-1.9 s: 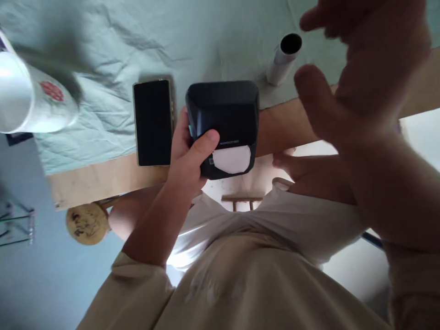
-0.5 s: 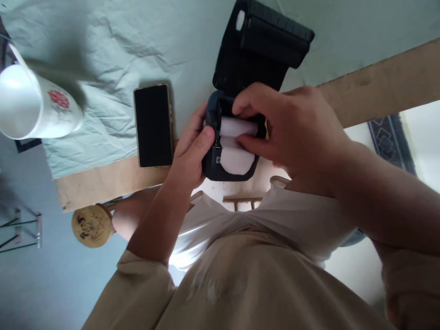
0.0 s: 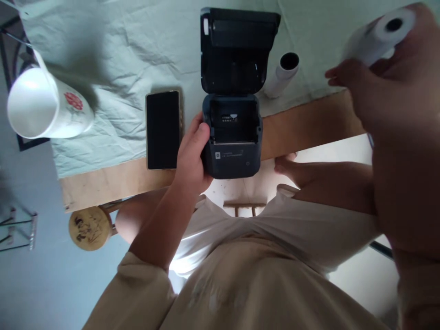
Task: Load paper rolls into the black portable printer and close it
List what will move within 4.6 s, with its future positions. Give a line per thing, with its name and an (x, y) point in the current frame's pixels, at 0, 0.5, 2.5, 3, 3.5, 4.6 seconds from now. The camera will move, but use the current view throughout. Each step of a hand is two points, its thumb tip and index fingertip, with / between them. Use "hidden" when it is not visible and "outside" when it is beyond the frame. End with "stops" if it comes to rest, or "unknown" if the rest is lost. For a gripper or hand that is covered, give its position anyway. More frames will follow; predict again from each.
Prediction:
white paper roll with narrow core: (378, 39) (348, 58) stops
white paper roll with wide core: (282, 75) (282, 75) (233, 133) (238, 151) (236, 161) (238, 128)
left hand: (201, 119)/(210, 118) (198, 116)/(214, 117) (221, 140)/(215, 115) (236, 152)/(211, 108) (213, 135)/(216, 110) (218, 125)/(223, 116)
right hand: (329, 70)/(347, 52) (272, 93)/(275, 45) (235, 158)/(237, 150) (278, 106)/(272, 53) (237, 147)/(237, 98) (259, 115)/(259, 111)

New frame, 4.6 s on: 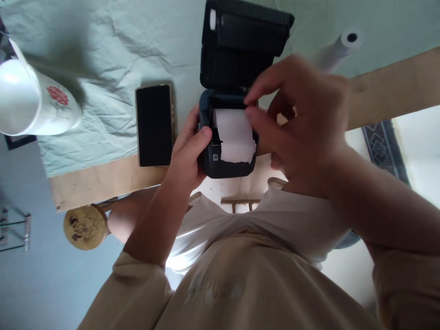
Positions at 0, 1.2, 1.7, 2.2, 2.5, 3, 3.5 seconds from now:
white paper roll with narrow core: (338, 51) (338, 51) (339, 48) (310, 78) (236, 109) (228, 133) (235, 159)
white paper roll with wide core: (232, 124) (285, 75) stops
left hand: (209, 120)/(216, 111) (205, 114)/(213, 111) (205, 117)/(212, 112) (201, 113)/(213, 110) (201, 118)/(211, 107) (225, 144)/(208, 108) (223, 148)/(209, 112)
right hand: (251, 109)/(251, 105) (278, 99)/(288, 47) (322, 73)/(340, 9) (291, 106)/(286, 14) (242, 108)/(231, 105) (252, 147)/(247, 125) (246, 125)/(242, 92)

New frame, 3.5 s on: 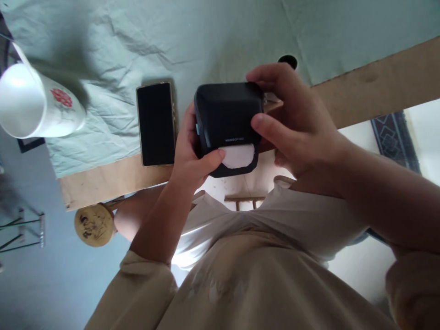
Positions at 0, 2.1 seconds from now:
black portable printer: (228, 126) (238, 133)
left hand: (225, 145)/(210, 109) (233, 127)/(219, 113)
right hand: (248, 120)/(244, 86) (243, 143)/(246, 89)

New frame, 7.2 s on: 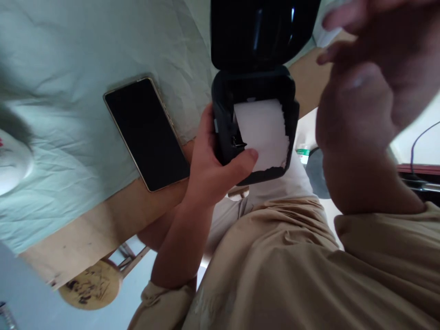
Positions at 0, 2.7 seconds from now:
white paper roll with wide core: (259, 121) (356, 10)
left hand: (258, 148)/(228, 112) (232, 112)/(235, 107)
right hand: (340, 80)/(320, 9) (334, 36)/(328, 10)

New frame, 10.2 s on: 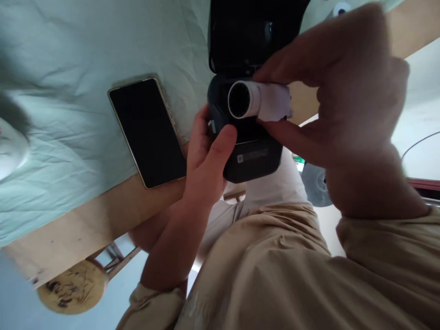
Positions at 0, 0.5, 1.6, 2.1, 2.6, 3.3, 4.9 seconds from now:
black portable printer: (246, 124) (247, 120) (246, 122) (249, 120) (252, 121) (257, 125) (253, 123)
white paper roll with wide core: (258, 101) (252, 120) (258, 116) (256, 122) (265, 157) (265, 164) (260, 123)
left hand: (232, 119)/(224, 101) (231, 117)/(231, 108) (233, 114)/(230, 105) (252, 143)/(229, 115) (257, 144)/(228, 104) (259, 127)/(243, 110) (243, 118)/(246, 114)
right hand: (261, 112)/(259, 87) (262, 111)/(238, 91) (255, 120)/(261, 112) (300, 130)/(287, 83) unknown

